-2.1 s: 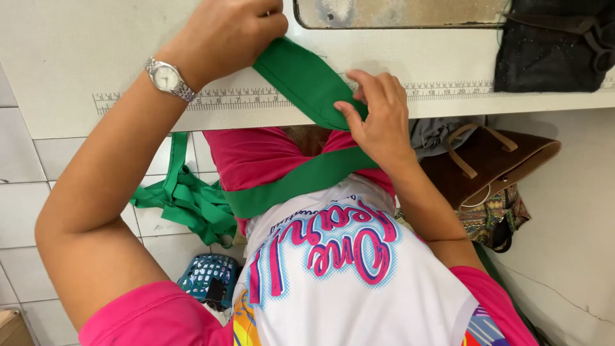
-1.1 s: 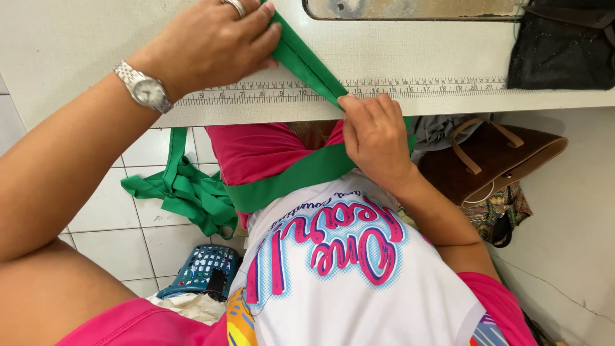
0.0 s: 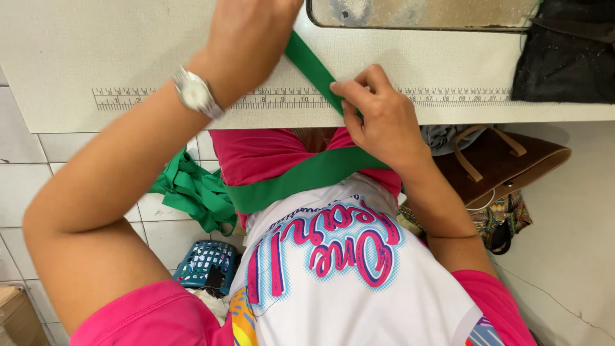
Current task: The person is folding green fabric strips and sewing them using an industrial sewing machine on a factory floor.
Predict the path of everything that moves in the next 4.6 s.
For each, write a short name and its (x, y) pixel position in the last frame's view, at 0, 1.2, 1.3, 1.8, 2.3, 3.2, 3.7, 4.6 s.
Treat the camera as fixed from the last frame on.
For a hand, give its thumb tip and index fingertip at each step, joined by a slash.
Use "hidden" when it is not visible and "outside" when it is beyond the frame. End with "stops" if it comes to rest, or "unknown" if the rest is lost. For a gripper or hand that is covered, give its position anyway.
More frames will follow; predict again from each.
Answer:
green fabric strip: (315, 72) (356, 50) (356, 49) (360, 46) (364, 51) (334, 139) (362, 112) (362, 63)
left hand: (260, 2)/(285, 9) (368, 13)/outside (368, 10)/outside (374, 7)/outside outside (335, 176)/(329, 161) (351, 164)/(350, 161) (350, 136)/(366, 126)
right hand: (349, 100)/(334, 89) (358, 91)/(357, 64) (358, 90)/(357, 63) (362, 86)/(360, 58) (360, 55)/(363, 8) (349, 143)/(357, 132) (366, 141)/(357, 137) (362, 120)/(358, 120)

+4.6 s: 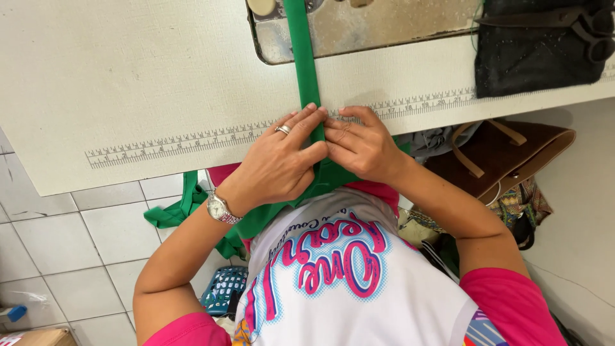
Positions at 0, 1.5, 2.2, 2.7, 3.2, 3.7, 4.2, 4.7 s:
green fabric strip: (309, 94) (304, 140) (297, 162) (309, 128) (308, 101) (301, 65) (308, 89) (302, 105)
left hand: (311, 161)/(325, 150) (320, 193)/(316, 176) (310, 198)/(312, 185) (309, 177)/(306, 176) (314, 175)/(320, 162) (306, 138)/(313, 125) (301, 95)/(306, 72) (302, 56)/(295, 50)
right hand: (319, 145)/(318, 145) (318, 53)/(307, 28) (307, 150)/(301, 143) (310, 153)/(310, 147) (316, 155)/(316, 150) (309, 114)/(312, 118) (310, 58)/(319, 70) (309, 36)/(308, 35)

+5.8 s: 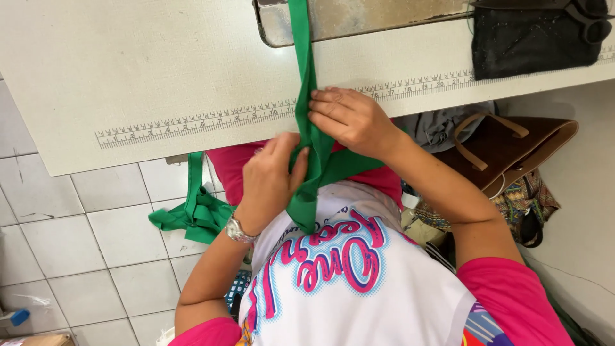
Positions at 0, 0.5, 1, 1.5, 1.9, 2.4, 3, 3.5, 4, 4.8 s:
green fabric strip: (306, 111) (310, 71) (306, 52) (299, 14) (299, 84) (312, 68) (301, 116) (310, 76) (309, 60) (306, 64)
left hand: (308, 152)/(300, 143) (316, 144)/(323, 131) (311, 126)/(318, 112) (300, 83)/(309, 66) (295, 45)/(299, 26) (318, 98)/(304, 76) (315, 149)/(306, 133) (311, 141)/(312, 135) (314, 134)/(315, 119) (295, 67)/(300, 43)
right hand: (312, 117)/(309, 114) (316, 129)/(319, 126) (313, 106)/(314, 107) (303, 60)/(309, 63) (310, 20)/(312, 26) (309, 20)/(308, 19) (304, 110)/(301, 106) (315, 123)/(316, 119) (315, 113)/(316, 112) (310, 34)/(314, 44)

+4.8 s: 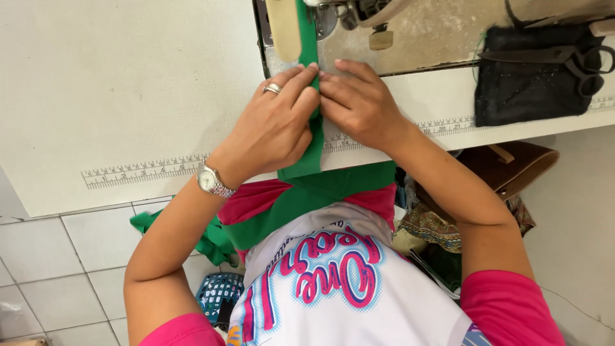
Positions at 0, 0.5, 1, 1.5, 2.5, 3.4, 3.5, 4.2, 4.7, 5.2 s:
green fabric strip: (315, 120) (318, 128) (303, 145) (309, 162) (314, 91) (302, 128) (306, 127) (307, 140) (305, 153) (307, 148)
left hand: (304, 123)/(310, 99) (313, 87)/(305, 83) (310, 187)/(302, 177) (311, 188)/(305, 179) (318, 152)/(327, 136) (301, 79)/(316, 44) (303, 79)/(309, 31) (307, 177)/(294, 153) (309, 178)/(294, 146) (306, 179)/(293, 147)
right hand: (321, 92)/(324, 98) (318, 74)/(326, 75) (324, 116)/(333, 93) (320, 164)/(315, 160) (321, 128)/(329, 131) (320, 65)/(325, 69) (318, 66)/(321, 64) (325, 151)/(323, 142) (323, 178)/(310, 170) (320, 175)/(315, 166)

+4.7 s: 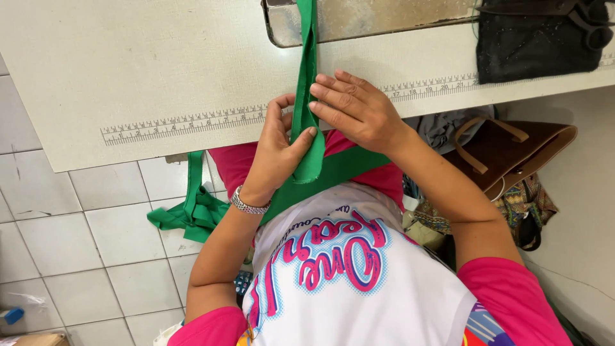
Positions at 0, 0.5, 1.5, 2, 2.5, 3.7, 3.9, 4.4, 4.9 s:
green fabric strip: (305, 96) (309, 89) (309, 16) outside (312, 17) (307, 22) (310, 19) (312, 2) outside
left hand: (310, 129)/(296, 99) (307, 130)/(294, 97) (315, 91)/(317, 72) (310, 35)/(310, 25) (316, 46)/(308, 23) (300, 78)/(297, 58) (302, 71)/(307, 67) (318, 59)/(318, 65) (316, 45)/(316, 54)
right hand: (321, 110)/(308, 105) (318, 112)/(314, 108) (324, 72)/(324, 77) (316, 20)/(323, 35) (320, 11)/(323, 21) (316, 71)/(306, 69) (316, 73)/(314, 73) (323, 67)/(320, 72) (319, 46)/(328, 57)

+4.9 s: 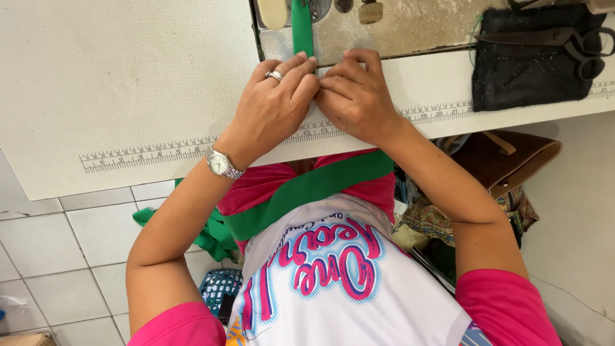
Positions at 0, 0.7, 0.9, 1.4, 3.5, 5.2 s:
green fabric strip: (303, 31) (303, 25) (304, 21) (302, 12) outside outside
left hand: (308, 82)/(309, 89) (301, 46)/(300, 33) (298, 44)/(298, 40) (303, 32)/(301, 41) outside outside
right hand: (311, 83)/(321, 93) (312, 49)/(315, 49) (314, 58)/(313, 53) (318, 58)/(317, 55) (313, 111)/(308, 106) (560, 177)/(561, 167)

